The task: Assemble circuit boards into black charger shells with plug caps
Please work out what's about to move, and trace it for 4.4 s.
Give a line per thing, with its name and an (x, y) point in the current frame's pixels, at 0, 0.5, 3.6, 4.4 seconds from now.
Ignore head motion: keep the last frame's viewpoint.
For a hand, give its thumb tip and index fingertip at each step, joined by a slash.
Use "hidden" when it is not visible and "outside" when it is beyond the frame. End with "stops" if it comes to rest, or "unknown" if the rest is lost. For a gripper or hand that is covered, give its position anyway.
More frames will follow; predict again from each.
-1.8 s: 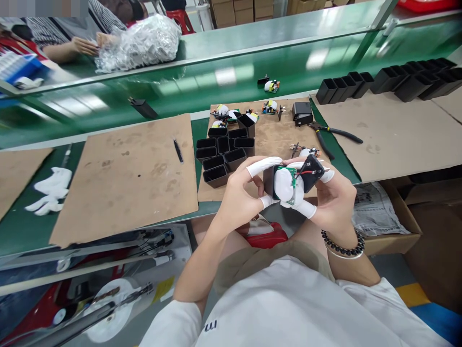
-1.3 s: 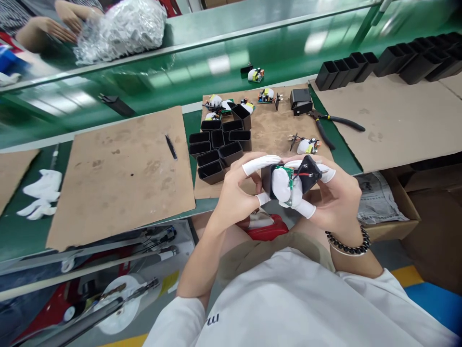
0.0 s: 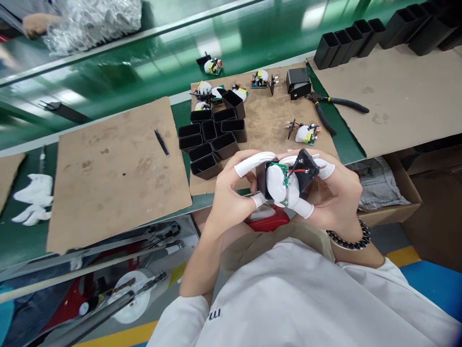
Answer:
black charger shell: (263, 179) (262, 180) (271, 156) (264, 165)
circuit board with plug cap: (282, 182) (281, 183) (269, 150) (271, 164)
circuit board with plug cap: (212, 67) (212, 67) hidden (293, 115)
right hand: (278, 194)/(281, 171) (278, 197)/(280, 174) (272, 165)/(270, 152) (269, 176)/(276, 149)

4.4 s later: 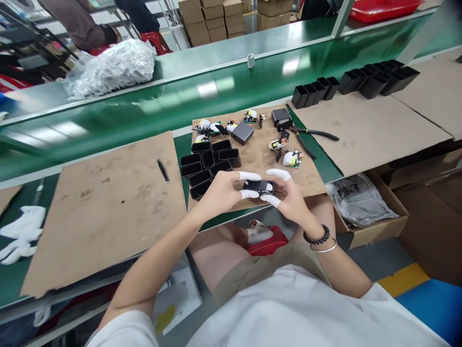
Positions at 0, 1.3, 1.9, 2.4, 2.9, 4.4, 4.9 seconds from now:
black charger shell: (257, 187) (272, 182) (264, 179) (249, 200) (233, 203) (169, 101) (169, 101)
circuit board with plug cap: (263, 186) hidden hidden hidden (245, 200) (167, 92) (167, 92)
black charger shell: (200, 190) (200, 190) (200, 190) (200, 190) (200, 190) (206, 194) (211, 199)
circuit board with plug cap: (252, 117) (252, 117) (252, 117) (252, 117) (252, 117) (259, 110) (255, 106)
left hand: (261, 192)/(263, 181) (268, 194)/(272, 170) (247, 209)/(224, 183) (275, 214)/(256, 181) (238, 191)/(253, 201) (215, 196)/(188, 184) (221, 204)/(199, 191)
right hand: (262, 196)/(266, 172) (264, 196)/(263, 183) (266, 187)/(264, 179) (265, 191)/(258, 189) (267, 210)/(254, 185) (260, 111)/(255, 112) (252, 111)/(256, 115)

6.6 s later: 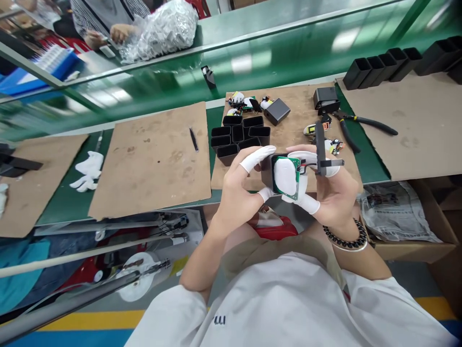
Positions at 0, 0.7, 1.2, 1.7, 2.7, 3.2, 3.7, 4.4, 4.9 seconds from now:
black charger shell: (268, 173) (265, 179) (263, 181) (261, 182) (261, 179) (268, 212) (278, 191) (265, 169) (258, 165)
circuit board with plug cap: (289, 176) (291, 181) (289, 185) (285, 186) (276, 182) (273, 194) (278, 184) (271, 160) (262, 160)
left hand: (273, 180)/(277, 151) (277, 189)/(279, 155) (275, 191)/(278, 160) (276, 190)/(275, 161) (273, 188)/(272, 162) (273, 230)/(279, 193) (287, 218)/(284, 180) (273, 180)/(266, 158) (254, 188)/(248, 169)
right hand: (283, 193)/(289, 164) (288, 198)/(295, 166) (284, 203)/(293, 167) (281, 201)/(284, 176) (272, 198)/(275, 173) (286, 184)/(282, 167) (288, 173)/(284, 159) (275, 169)/(268, 165) (265, 174)/(262, 163)

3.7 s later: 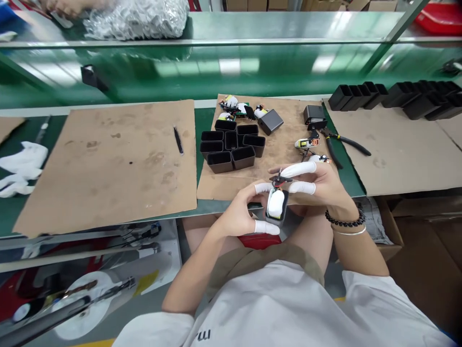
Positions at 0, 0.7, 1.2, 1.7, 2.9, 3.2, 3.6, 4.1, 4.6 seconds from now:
black charger shell: (275, 207) (258, 181) (251, 176) (269, 174) (259, 209) (251, 215) (277, 175) (277, 182) (268, 199)
circuit board with plug cap: (276, 200) (256, 165) (232, 162) (259, 165) hidden hidden hidden hidden hidden
left hand: (282, 235)/(278, 194) (265, 191)/(260, 169) (245, 199)/(241, 180) (223, 199)/(220, 187) (272, 213)/(262, 190) (267, 217)/(255, 197) (244, 203)/(231, 178) (281, 209)/(263, 170) (290, 221)/(267, 166)
right hand: (287, 190)/(283, 175) (270, 182)/(262, 177) (259, 185)/(256, 175) (273, 182)/(271, 174) (275, 192)/(276, 196) (262, 211)/(271, 208) (282, 182)/(281, 169) (281, 179)/(276, 176) (280, 195)/(270, 190)

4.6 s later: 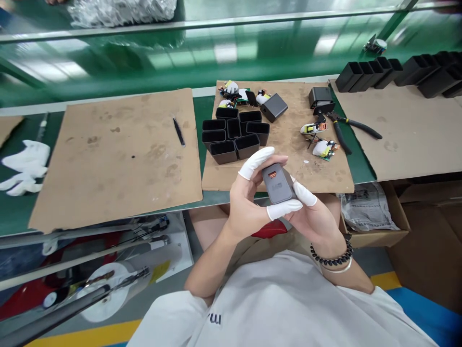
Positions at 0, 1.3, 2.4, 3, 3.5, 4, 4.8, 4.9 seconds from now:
black charger shell: (279, 185) (242, 184) (171, 85) stops
circuit board with plug cap: hidden (258, 176) (166, 75) stops
black charger shell: (274, 107) (274, 107) (274, 107) (280, 109) (289, 90) (259, 174) (267, 195) (269, 196)
circuit board with plug cap: (375, 45) (375, 45) (320, 48) (307, 152) (295, 164) (284, 156) (305, 210) (307, 210)
left hand: (301, 207)/(275, 150) (230, 183)/(250, 182) (250, 187)/(258, 169) (280, 112)/(278, 101) (294, 108)/(293, 62) (271, 195)/(251, 157) (284, 220)/(280, 176) (285, 221)/(284, 177)
right hand: (290, 181)/(278, 177) (259, 205)/(247, 182) (316, 33)/(321, 31) (314, 155)/(292, 141) (289, 176)/(302, 167) (289, 165)/(285, 160) (296, 228)/(310, 197) (298, 226)/(312, 195)

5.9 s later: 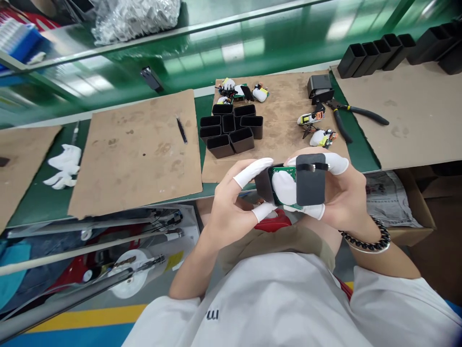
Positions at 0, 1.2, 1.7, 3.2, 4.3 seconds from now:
left hand: (277, 201)/(277, 161) (274, 200)/(272, 165) (277, 199)/(274, 164) (282, 207)/(284, 167) (279, 206)/(276, 169)
right hand: (287, 205)/(295, 164) (286, 195)/(282, 174) (288, 189)/(278, 172) (292, 204)/(302, 167) (288, 202)/(289, 179)

